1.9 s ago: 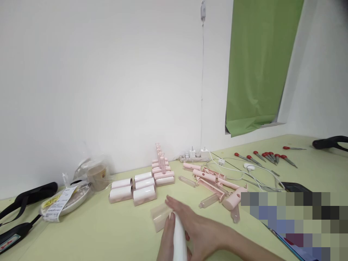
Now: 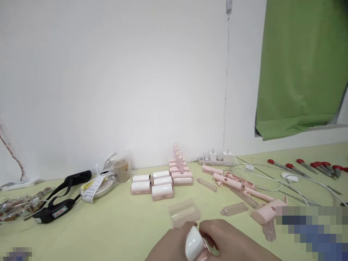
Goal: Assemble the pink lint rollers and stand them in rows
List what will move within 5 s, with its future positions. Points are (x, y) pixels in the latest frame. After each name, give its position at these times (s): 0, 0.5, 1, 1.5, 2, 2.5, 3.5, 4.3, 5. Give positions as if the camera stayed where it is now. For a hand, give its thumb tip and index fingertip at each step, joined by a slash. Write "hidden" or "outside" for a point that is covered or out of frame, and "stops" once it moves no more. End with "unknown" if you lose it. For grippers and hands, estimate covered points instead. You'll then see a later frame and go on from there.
white lint roll: (194, 244) (194, 255) (182, 222) (198, 219) (201, 237) (201, 237) (202, 239) (208, 253) (205, 254)
pink roller frame: (204, 253) outside (192, 227) (198, 205) (199, 223) (200, 225) (200, 227) (200, 247) (209, 246)
translucent roller cover: (184, 213) (184, 213) (184, 213) (202, 234) (202, 241) (200, 242) (202, 244) (213, 258) (217, 258)
translucent tube handle: (207, 184) (207, 184) (207, 184) (207, 184) (206, 184) (205, 210) (200, 217) hidden hidden
left hand: outside/(198, 235) outside/(196, 255) (194, 226)/(183, 202) (187, 240)/(183, 217) (190, 253)/(187, 221) (190, 250)/(185, 222) (191, 247)/(186, 223) outside/(195, 260) outside
right hand: (210, 252)/(210, 247) (212, 260)/outside (202, 241)/(191, 221) (203, 208)/(195, 198) (199, 183)/(199, 182) (207, 214)/(203, 207) (198, 224)/(207, 214) (183, 234)/(180, 228) (202, 231)/(195, 221)

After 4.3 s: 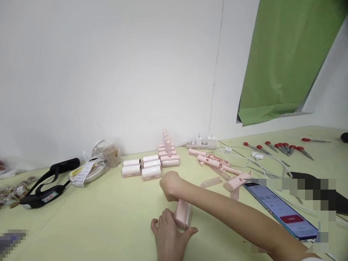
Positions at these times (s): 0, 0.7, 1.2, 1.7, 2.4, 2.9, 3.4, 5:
white lint roll: (188, 216) (185, 217) (188, 209) (181, 211) stops
pink roller frame: (182, 212) (189, 211) (183, 209) (182, 201) (185, 200) (183, 199) (184, 199) (185, 201)
translucent roller cover: (190, 218) (190, 215) (190, 213) (182, 216) (184, 213) (181, 213) (181, 213) hidden
pink heart-shaped handle cap: hidden hidden hidden hidden (217, 158) (176, 174) (177, 171) (177, 175)
left hand: (192, 228)/(177, 222) (204, 221)/(187, 222) (186, 222)/(178, 212) (179, 196)/(167, 166) (189, 180)/(191, 185) (189, 184)/(183, 189) (189, 185)/(181, 190) (183, 185)/(179, 203)
right hand: (168, 204)/(166, 201) (183, 200)/(179, 194) (173, 177)/(177, 178) (237, 161)/(231, 161) (214, 161)/(216, 163) (179, 179)/(177, 170) (175, 178)/(179, 177) (175, 192)/(161, 194)

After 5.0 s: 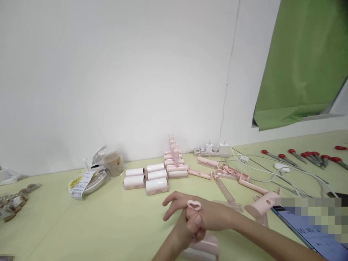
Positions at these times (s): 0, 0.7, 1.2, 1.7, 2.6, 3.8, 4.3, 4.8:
white lint roll: (198, 254) outside hidden hidden (179, 184) stops
pink roller frame: (206, 244) (208, 254) hidden hidden (178, 176) stops
pink heart-shaped handle cap: (194, 206) (194, 208) (205, 226) (197, 217) (176, 151) (178, 153) stops
white lint roll: (157, 185) (157, 185) (157, 185) (157, 185) (157, 188) (207, 207) (206, 224) (200, 243)
translucent roller cover: (157, 191) (157, 191) (157, 191) (157, 191) (158, 193) (167, 188) (184, 221) (184, 221)
pink round end cap: hidden hidden hidden hidden hidden (198, 209) (196, 220) (189, 213)
pink round end cap: hidden hidden hidden hidden hidden hidden (200, 237) (192, 256)
left hand: (200, 216)/(193, 237) (177, 212)/(197, 238) (192, 230)/(188, 223) (205, 214)/(206, 224) (154, 198)/(151, 188) (159, 182)/(156, 175) (198, 216)/(192, 196) (185, 208)/(183, 218)
right hand: (189, 225)/(172, 228) (186, 215)/(172, 214) (185, 227)/(186, 236) (196, 225)/(187, 208) (185, 185)/(183, 170) (209, 191)/(197, 193) (201, 201)/(191, 210) (190, 219)/(181, 232)

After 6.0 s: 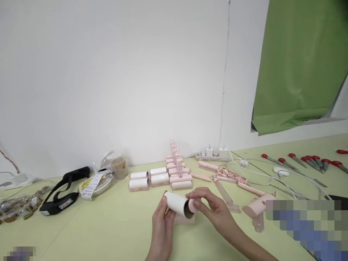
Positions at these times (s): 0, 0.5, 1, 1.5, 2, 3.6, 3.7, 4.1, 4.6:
white lint roll: (178, 204) (170, 206) (160, 215) (161, 214) (168, 217) (197, 247) (198, 250) (184, 225) (186, 218)
translucent roller cover: (185, 220) (185, 220) (185, 220) (185, 220) (185, 220) (185, 220) (185, 220) (185, 220) (189, 225)
pink round end cap: (193, 206) (179, 211) (162, 232) (166, 229) (174, 237) hidden hidden hidden hidden
pink roller frame: (202, 177) (202, 177) (197, 177) (195, 182) (177, 210) (212, 257) (207, 248) (192, 220) (183, 209)
left hand: (167, 197)/(169, 192) (164, 198)/(167, 192) (157, 194)/(162, 198) (154, 196)/(157, 198) (163, 198)/(165, 195) unknown
right hand: (195, 200)/(191, 198) (176, 207)/(168, 197) (200, 171)/(194, 164) (192, 181)/(191, 176) (174, 206)/(172, 204) (214, 250)/(214, 259) (213, 247)/(212, 253) (195, 227)/(189, 209) (187, 212)/(182, 206)

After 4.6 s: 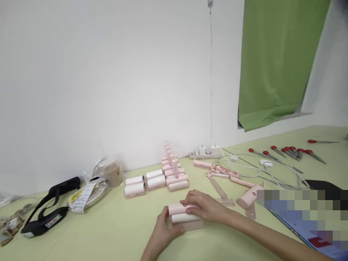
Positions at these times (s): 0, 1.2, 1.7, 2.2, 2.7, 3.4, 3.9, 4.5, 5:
white lint roll: (185, 217) (195, 227) (193, 227) (195, 227) (196, 227) (203, 232) (202, 225) (202, 223) (208, 221)
translucent roller cover: (189, 225) (197, 232) (194, 232) (196, 231) (198, 231) (206, 239) (204, 230) (203, 227) (210, 224)
pink roller frame: (182, 209) (193, 217) (190, 217) (192, 217) (193, 217) (208, 223) (207, 215) (203, 213) (210, 211)
translucent tube handle: hidden hidden (195, 160) (197, 206) (192, 202) (197, 206) stops
left hand: (184, 227)/(178, 209) (189, 232)/(183, 211) (189, 233)/(183, 211) (190, 233)/(183, 214) (189, 232)/(183, 214) (203, 190)/(202, 191) (199, 196)/(198, 202) (178, 184)/(194, 198) (184, 187)/(193, 200)
right hand: (186, 211)/(181, 206) (201, 166)/(201, 163) (195, 165)/(193, 162) (204, 205)/(197, 206) (193, 197)/(182, 190) (201, 171)/(200, 168) (191, 186)/(192, 187) (187, 189)/(187, 196) (186, 191)/(187, 198)

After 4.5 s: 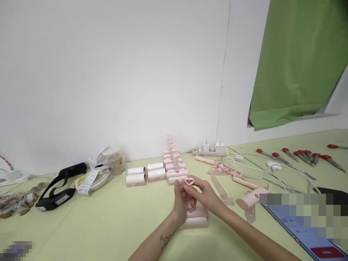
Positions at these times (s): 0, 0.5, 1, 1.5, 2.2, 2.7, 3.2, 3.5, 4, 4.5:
white lint roll: (196, 220) (201, 219) (188, 221) (179, 190) (189, 189) stops
translucent roller cover: (196, 225) (202, 223) (187, 228) (179, 194) (191, 193) stops
pink roller frame: (197, 212) (204, 211) (187, 214) (178, 183) (191, 182) stops
translucent tube handle: (192, 202) (193, 201) (187, 196) (178, 172) stops
pink heart-shaped handle cap: (189, 181) (188, 183) (186, 181) (177, 160) stops
white lint roll: (135, 178) (135, 178) (135, 178) (134, 179) (196, 214) (203, 201) (201, 233) (202, 239) (207, 242) (178, 197)
translucent roller cover: (136, 183) (136, 183) (136, 183) (135, 183) (191, 209) (183, 211) (203, 204) stops
pink round end cap: hidden hidden hidden hidden (186, 210) (193, 196) (172, 199) (187, 209) hidden hidden
pink round end cap: hidden hidden hidden hidden hidden (190, 203) (188, 230) (191, 222) (196, 209) (201, 196)
left hand: (177, 179)/(192, 193) (182, 182)/(191, 196) (174, 177)/(183, 184) (145, 180)/(123, 178) (190, 229)/(191, 181) (174, 217)/(166, 206) (176, 203)/(178, 190) (185, 209)/(189, 196) (192, 223)/(195, 205) (166, 194)/(172, 191)
right hand: (184, 185)/(185, 191) (183, 186)/(184, 193) (197, 221)/(188, 201) (188, 191)/(187, 176) (192, 194)/(184, 201) (200, 183)/(193, 186) (186, 220)/(183, 220) (185, 230)/(182, 223) (190, 239)/(183, 229) (203, 188)/(195, 189)

